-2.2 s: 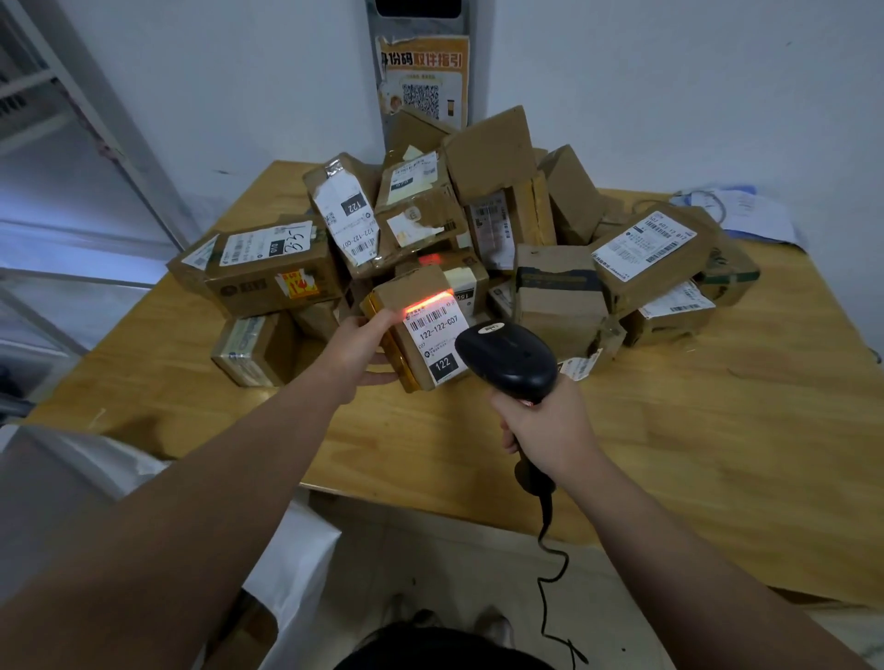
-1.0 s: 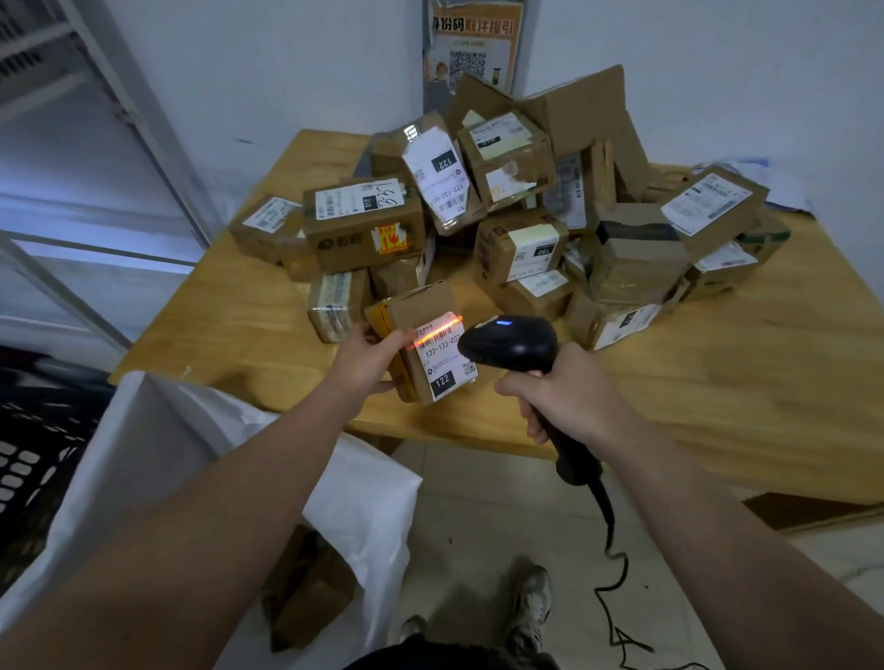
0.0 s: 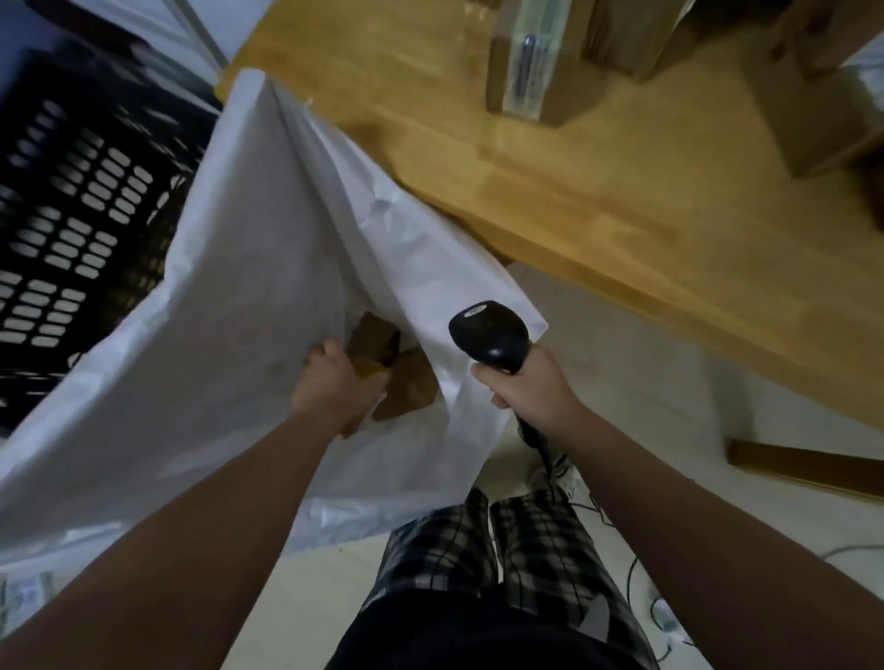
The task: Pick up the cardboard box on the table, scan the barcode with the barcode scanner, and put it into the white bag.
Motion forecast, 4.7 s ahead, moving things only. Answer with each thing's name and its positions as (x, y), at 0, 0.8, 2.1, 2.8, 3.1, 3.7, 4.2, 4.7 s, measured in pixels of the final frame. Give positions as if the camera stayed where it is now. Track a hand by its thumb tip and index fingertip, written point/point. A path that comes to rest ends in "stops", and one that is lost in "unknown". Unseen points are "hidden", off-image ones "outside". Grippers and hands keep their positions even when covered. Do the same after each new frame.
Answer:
black handheld barcode scanner: (492, 341) outside outside outside outside outside outside outside
left hand: (384, 372)/(330, 342) (696, 132)/(655, 73) outside outside outside outside/(855, 157) outside/(856, 155) outside/(851, 155)
right hand: (476, 368)/(489, 377) (815, 193)/(825, 210) outside outside outside outside outside outside

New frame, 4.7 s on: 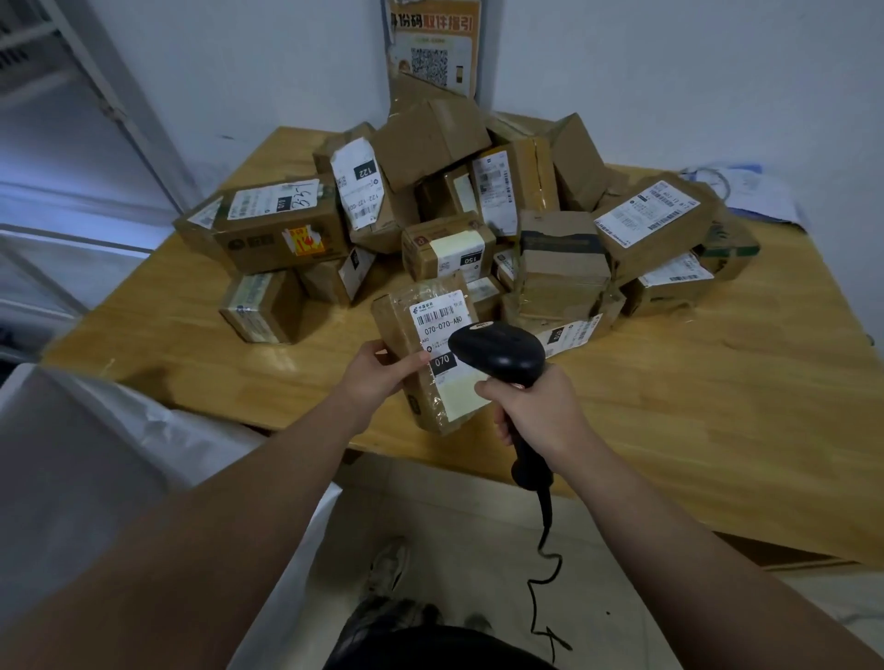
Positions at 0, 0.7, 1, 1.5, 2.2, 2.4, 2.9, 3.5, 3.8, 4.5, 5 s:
black handheld barcode scanner: (501, 359) (256, 428) (235, 469) (239, 455) (449, 300) (556, 306) (534, 268) (522, 243) (540, 248) (545, 248) (475, 328)
long taped cardboard box with 070 label: (435, 354) (114, 446) (112, 525) hidden hidden hidden hidden hidden hidden hidden hidden
small cardboard box with 150 label: (447, 250) (447, 250) (447, 250) (447, 250) (447, 250) (447, 250) (461, 245) (461, 224) (455, 269) (450, 276) (431, 288)
left hand: (430, 352)/(407, 342) (136, 470)/(88, 441) (139, 541)/(86, 515) (173, 480)/(143, 450) (382, 319)/(359, 280) (467, 311)/(447, 271) (454, 272)/(445, 215) (460, 248)/(425, 228) (414, 188)/(401, 208) (431, 296)/(413, 248) (413, 307)/(372, 256)
right hand: (478, 388)/(488, 400) (240, 462)/(239, 464) (215, 502)/(225, 493) (219, 486)/(233, 478) (421, 321)/(430, 331) (524, 317)/(529, 328) (505, 284)/(511, 287) (478, 245)/(487, 223) (478, 286)/(494, 254) (512, 292)/(527, 277) (442, 347)/(458, 367)

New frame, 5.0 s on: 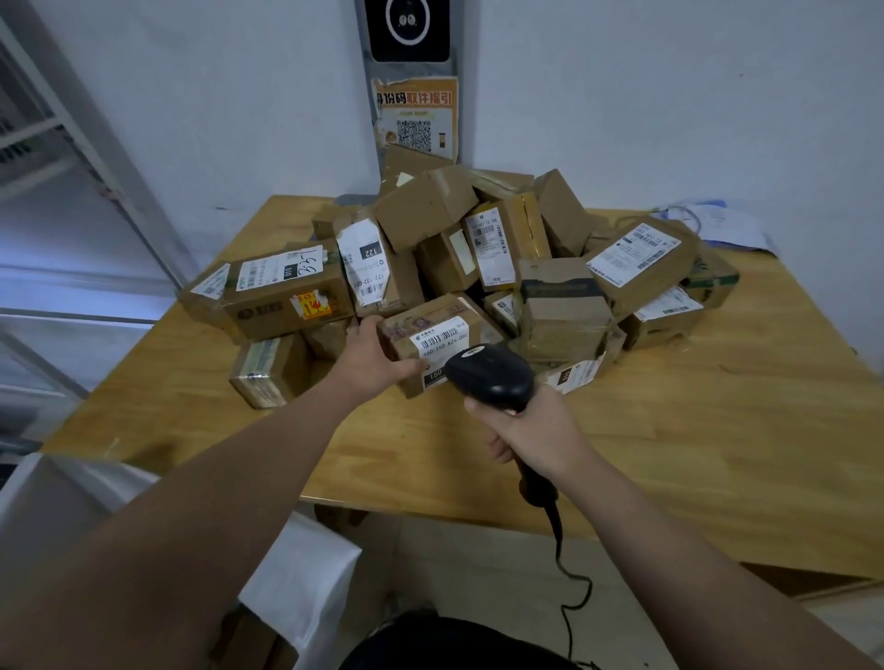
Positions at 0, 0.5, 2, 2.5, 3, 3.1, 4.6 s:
black handheld barcode scanner: (495, 381) (498, 379) (205, 605) (217, 590) (370, 455) (400, 425) (369, 250)
small cardboard box with 150 label: (439, 341) (438, 343) (128, 668) hidden hidden hidden hidden
left hand: (426, 363)/(381, 316) (423, 365)/(379, 314) outside (143, 655)/(112, 624) (286, 472)/(268, 426) (321, 447)/(303, 402) (299, 311)/(295, 239)
right hand: (465, 403)/(481, 422) (483, 414)/(491, 427) (196, 652)/(197, 646) (199, 635)/(209, 635) (348, 488)/(351, 492) (377, 456)/(382, 457) (346, 265)/(357, 265)

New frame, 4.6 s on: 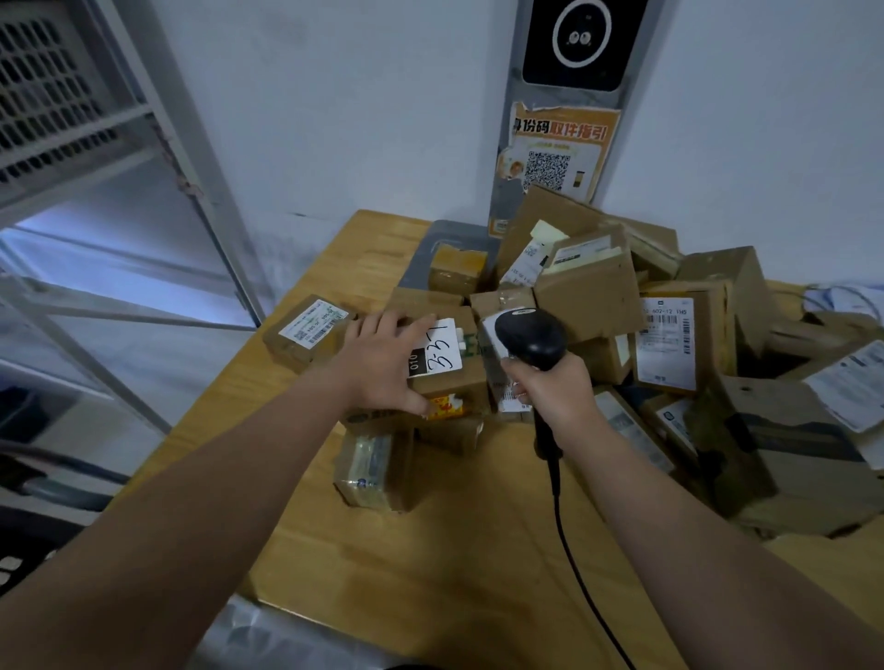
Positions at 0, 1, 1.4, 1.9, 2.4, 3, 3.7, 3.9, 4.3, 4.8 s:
black handheld barcode scanner: (533, 343) (757, 552) (705, 609) (725, 626) (730, 615) (740, 619) (692, 669) outside outside outside
cardboard box with 010 label marked 3-3-1: (418, 367) (603, 506) (568, 559) (575, 557) (577, 550) (579, 550) (536, 583) outside outside hidden
left hand: (435, 410)/(434, 310) (565, 509)/(486, 462) (582, 570)/(500, 527) (586, 576)/(532, 532) (584, 565)/(529, 523) (590, 565)/(528, 520) (539, 607)/(468, 563) outside/(347, 662) outside outside
right hand: (502, 359)/(511, 356) (685, 554)/(697, 532) (664, 634)/(678, 641) (701, 665)/outside (705, 655)/outside (711, 655)/outside outside outside outside outside

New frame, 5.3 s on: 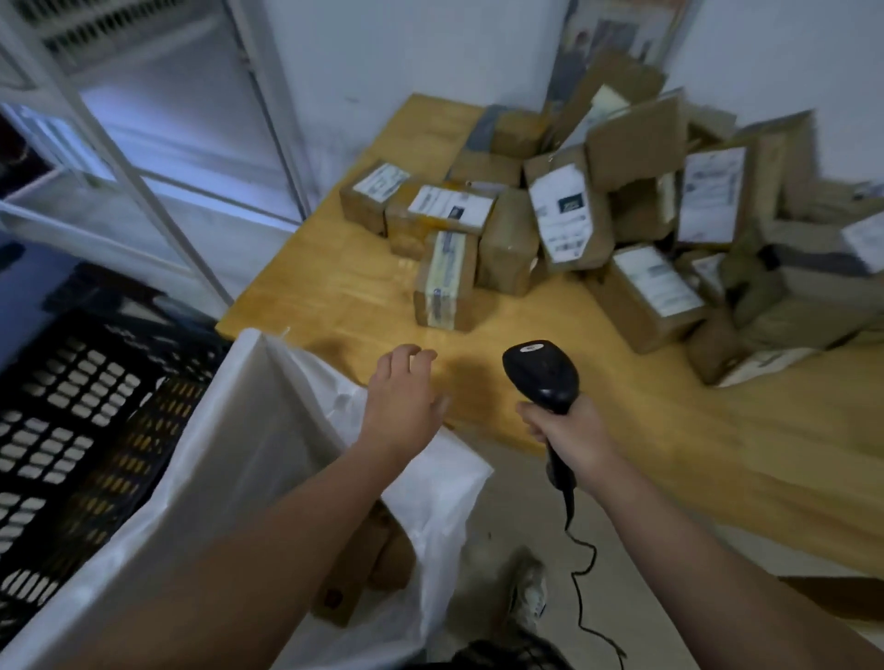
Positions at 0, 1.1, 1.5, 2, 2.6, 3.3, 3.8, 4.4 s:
black handheld barcode scanner: (543, 378) (629, 207) (699, 193) (709, 208) (723, 239) (706, 246) (714, 233) (713, 254)
small cardboard box with 070 label marked 4-1-2: (446, 279) (524, 237) (598, 196) (600, 220) (623, 209) (620, 237) (595, 252) (602, 257)
left hand: (444, 389)/(431, 350) (527, 291)/(479, 206) (589, 265)/(602, 190) (578, 192)/(562, 200) (608, 205)/(579, 164) (622, 209)/(595, 198) (597, 260)/(563, 215) (608, 268)/(577, 218)
right hand: (520, 409)/(524, 415) (596, 190)/(587, 217) (652, 187)/(643, 189) (647, 256)/(648, 234) (657, 247)/(669, 224) (653, 257)/(660, 239) (669, 253)/(669, 255) (674, 287)/(694, 304)

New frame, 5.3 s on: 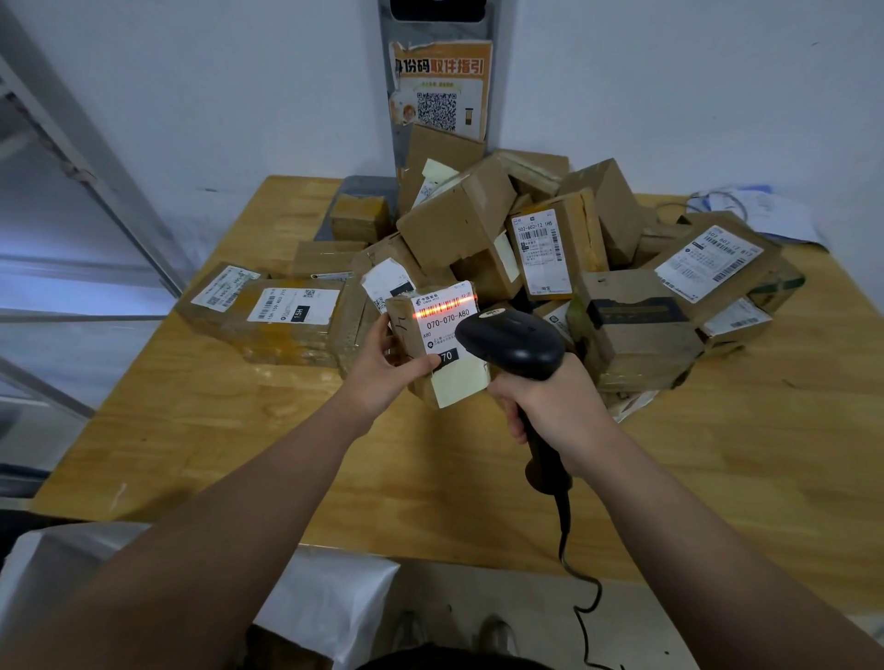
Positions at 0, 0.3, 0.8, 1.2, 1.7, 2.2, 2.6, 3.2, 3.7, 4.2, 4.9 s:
black handheld barcode scanner: (515, 349) (516, 355) (525, 357) (536, 345) (503, 382) (506, 363) (540, 318) (574, 290) (527, 351) (357, 486) outside
small cardboard box with 070 label marked 4-1-2: (439, 343) (440, 344) (435, 331) (433, 330) (434, 336) (436, 337) (449, 324) (460, 326) (453, 343) (229, 507) outside
left hand: (437, 357)/(401, 307) (437, 357)/(400, 307) (435, 359)/(389, 288) (435, 357)/(388, 285) (436, 356)/(405, 305) (439, 354)/(404, 306) (458, 347)/(408, 290) (466, 349)/(418, 287) (458, 363)/(408, 304) (217, 529)/(146, 493) outside
right hand: (491, 388)/(509, 412) (493, 391)/(510, 417) (499, 396)/(518, 423) (507, 381)/(525, 408) (482, 416)/(492, 432) (486, 402)/(493, 420) (512, 356)/(516, 362) (546, 333)/(557, 342) (505, 387)/(516, 397) (335, 533)/(345, 543) outside

